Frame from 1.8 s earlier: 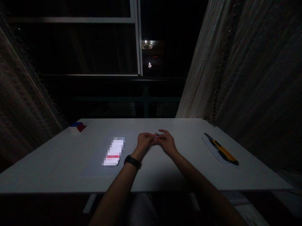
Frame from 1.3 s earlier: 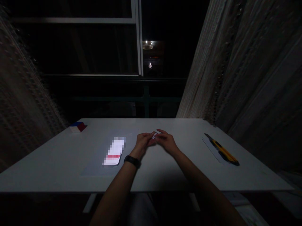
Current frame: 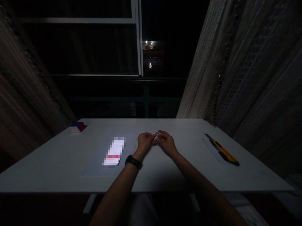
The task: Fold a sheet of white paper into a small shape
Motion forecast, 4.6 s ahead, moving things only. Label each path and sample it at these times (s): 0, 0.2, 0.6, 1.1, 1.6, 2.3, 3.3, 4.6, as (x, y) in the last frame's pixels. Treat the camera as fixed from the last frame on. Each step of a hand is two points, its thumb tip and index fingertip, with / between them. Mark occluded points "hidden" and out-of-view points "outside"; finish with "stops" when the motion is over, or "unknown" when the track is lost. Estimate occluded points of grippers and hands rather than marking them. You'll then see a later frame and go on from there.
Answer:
right hand: (157, 140)/(158, 138) (158, 140)/(158, 138) (158, 139)/(158, 138) (158, 140)/(159, 138) (157, 138)/(160, 136) (159, 135)/(158, 132) (159, 136)/(160, 136) (159, 133)/(159, 139)

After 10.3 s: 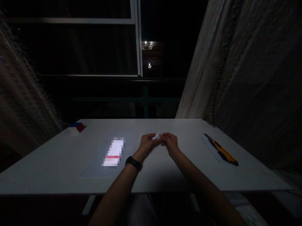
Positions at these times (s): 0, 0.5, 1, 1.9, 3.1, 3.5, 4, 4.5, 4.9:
left hand: (161, 140)/(159, 136) (158, 141)/(157, 135) (158, 137)/(157, 134) (157, 134)/(155, 133) (158, 137)/(159, 138) (157, 133)/(157, 137) (160, 138)/(157, 137) stops
right hand: (159, 136)/(162, 136) (159, 137)/(160, 132) (160, 135)/(161, 131) (158, 135)/(159, 135) (155, 143)/(157, 142) (156, 138)/(160, 140) (154, 143)/(158, 143) stops

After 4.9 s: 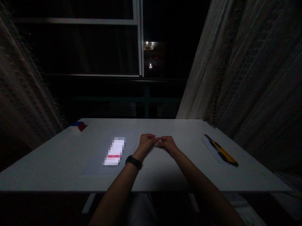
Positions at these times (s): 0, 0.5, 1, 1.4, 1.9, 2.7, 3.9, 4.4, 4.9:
small folded white paper: (158, 141) (158, 139) (158, 139) (157, 135) (159, 137) (159, 135) (154, 135) stops
left hand: (161, 139)/(156, 138) (158, 136)/(154, 135) (161, 138)/(156, 137) (159, 134)/(157, 132) (159, 135)/(159, 137) (158, 135)/(157, 135) (157, 134)/(154, 131) (155, 133)/(151, 131) (157, 135)/(152, 131)
right hand: (156, 144)/(159, 145) (155, 143)/(157, 142) (155, 142)/(160, 146) (158, 137)/(157, 137) (163, 138)/(157, 133) (159, 137)/(160, 132) (160, 136)/(158, 135) (158, 139)/(156, 136) (159, 139)/(155, 138)

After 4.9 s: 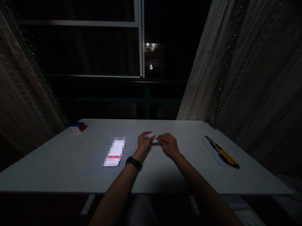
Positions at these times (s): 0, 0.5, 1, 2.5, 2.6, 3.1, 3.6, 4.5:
small folded white paper: (153, 137) (154, 137) (156, 138) (158, 139) (158, 139) (158, 139) (157, 140) (160, 139)
left hand: (157, 136)/(152, 132) (157, 136)/(153, 134) (158, 136)/(154, 136) (160, 138)/(158, 139) (160, 138)/(158, 139) (161, 139)/(157, 140) (160, 140)/(157, 141) (161, 138)/(158, 144)
right hand: (159, 140)/(155, 139) (159, 138)/(157, 137) (160, 136)/(159, 136) (160, 137)/(159, 137) (160, 137)/(160, 137) (160, 136)/(162, 138) (159, 137)/(160, 138) (161, 136)/(164, 134)

